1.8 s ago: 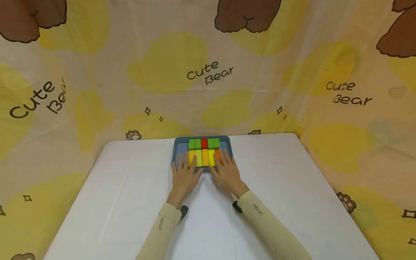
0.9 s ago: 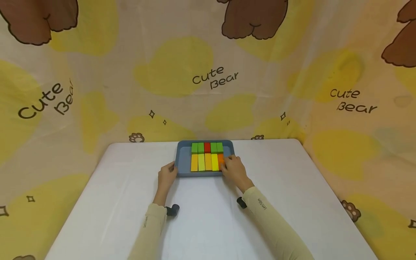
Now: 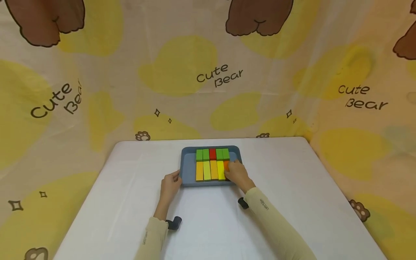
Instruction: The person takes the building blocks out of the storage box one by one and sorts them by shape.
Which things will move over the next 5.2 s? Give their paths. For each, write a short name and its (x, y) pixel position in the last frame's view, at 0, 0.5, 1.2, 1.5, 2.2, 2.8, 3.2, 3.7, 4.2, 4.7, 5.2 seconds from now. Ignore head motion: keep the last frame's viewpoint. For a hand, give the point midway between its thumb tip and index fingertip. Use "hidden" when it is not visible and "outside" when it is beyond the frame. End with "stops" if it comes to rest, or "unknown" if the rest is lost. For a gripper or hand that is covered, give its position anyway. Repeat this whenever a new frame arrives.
long orange block: (227, 168) (226, 168) (230, 167) (242, 156) (250, 158) stops
right hand: (225, 172) (224, 173) (227, 169) (239, 157) (248, 160) (248, 160) (247, 157) (226, 163) (217, 172) stops

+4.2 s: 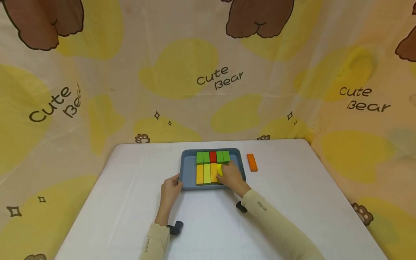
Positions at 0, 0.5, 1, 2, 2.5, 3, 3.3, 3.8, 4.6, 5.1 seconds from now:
long bright yellow block: (220, 171) (221, 171) (221, 171) (242, 157) (260, 157) (260, 161) stops
right hand: (218, 175) (219, 176) (219, 177) (239, 158) (256, 157) (258, 160) (258, 160) (258, 159) (232, 156) (217, 167)

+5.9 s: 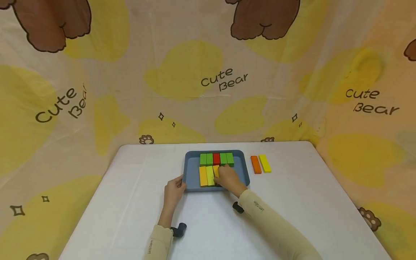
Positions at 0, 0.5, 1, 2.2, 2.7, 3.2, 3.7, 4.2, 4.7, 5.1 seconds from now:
long amber block: (216, 173) (217, 173) (222, 170) (268, 156) (271, 159) (272, 162) stops
right hand: (215, 180) (215, 179) (220, 175) (265, 159) (270, 160) (269, 165) (270, 163) (265, 156) (238, 161) (220, 172)

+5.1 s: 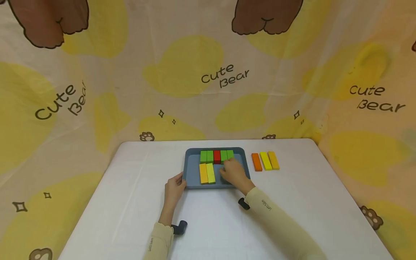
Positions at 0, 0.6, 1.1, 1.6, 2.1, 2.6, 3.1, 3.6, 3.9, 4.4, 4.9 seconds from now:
long pale lime block: (211, 173) (210, 172) (209, 171) (209, 172) (211, 170) (230, 158) (263, 151) (279, 152) (281, 155) (282, 158) (282, 159)
right hand: (221, 170) (210, 177) (208, 178) (207, 179) (210, 177) (229, 163) (260, 153) (277, 154) (281, 157) stops

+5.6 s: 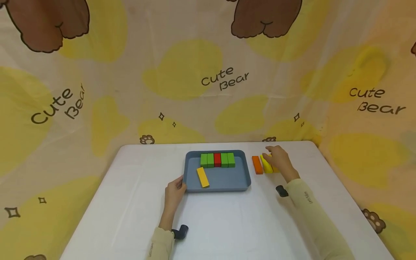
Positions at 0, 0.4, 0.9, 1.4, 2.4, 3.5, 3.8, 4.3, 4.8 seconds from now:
long amber block: (203, 177) (203, 177) (203, 177) (202, 176) (202, 176) (251, 153) (274, 155) (288, 156) (291, 160)
right hand: (263, 152) (245, 157) (215, 169) (201, 179) (200, 183) (249, 158) (271, 159) (287, 160) (289, 162)

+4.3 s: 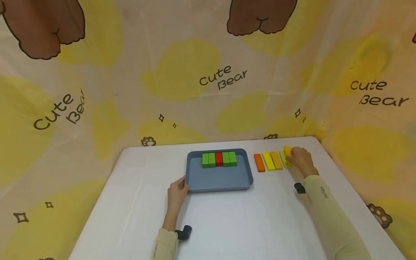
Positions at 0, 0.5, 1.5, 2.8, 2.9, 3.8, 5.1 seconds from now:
short green block: (233, 157) (233, 157) (233, 157) (231, 157) (231, 157) (232, 157) (267, 175)
right hand: (289, 157) (291, 159) (287, 154) (229, 162) (228, 161) (227, 161) (264, 174)

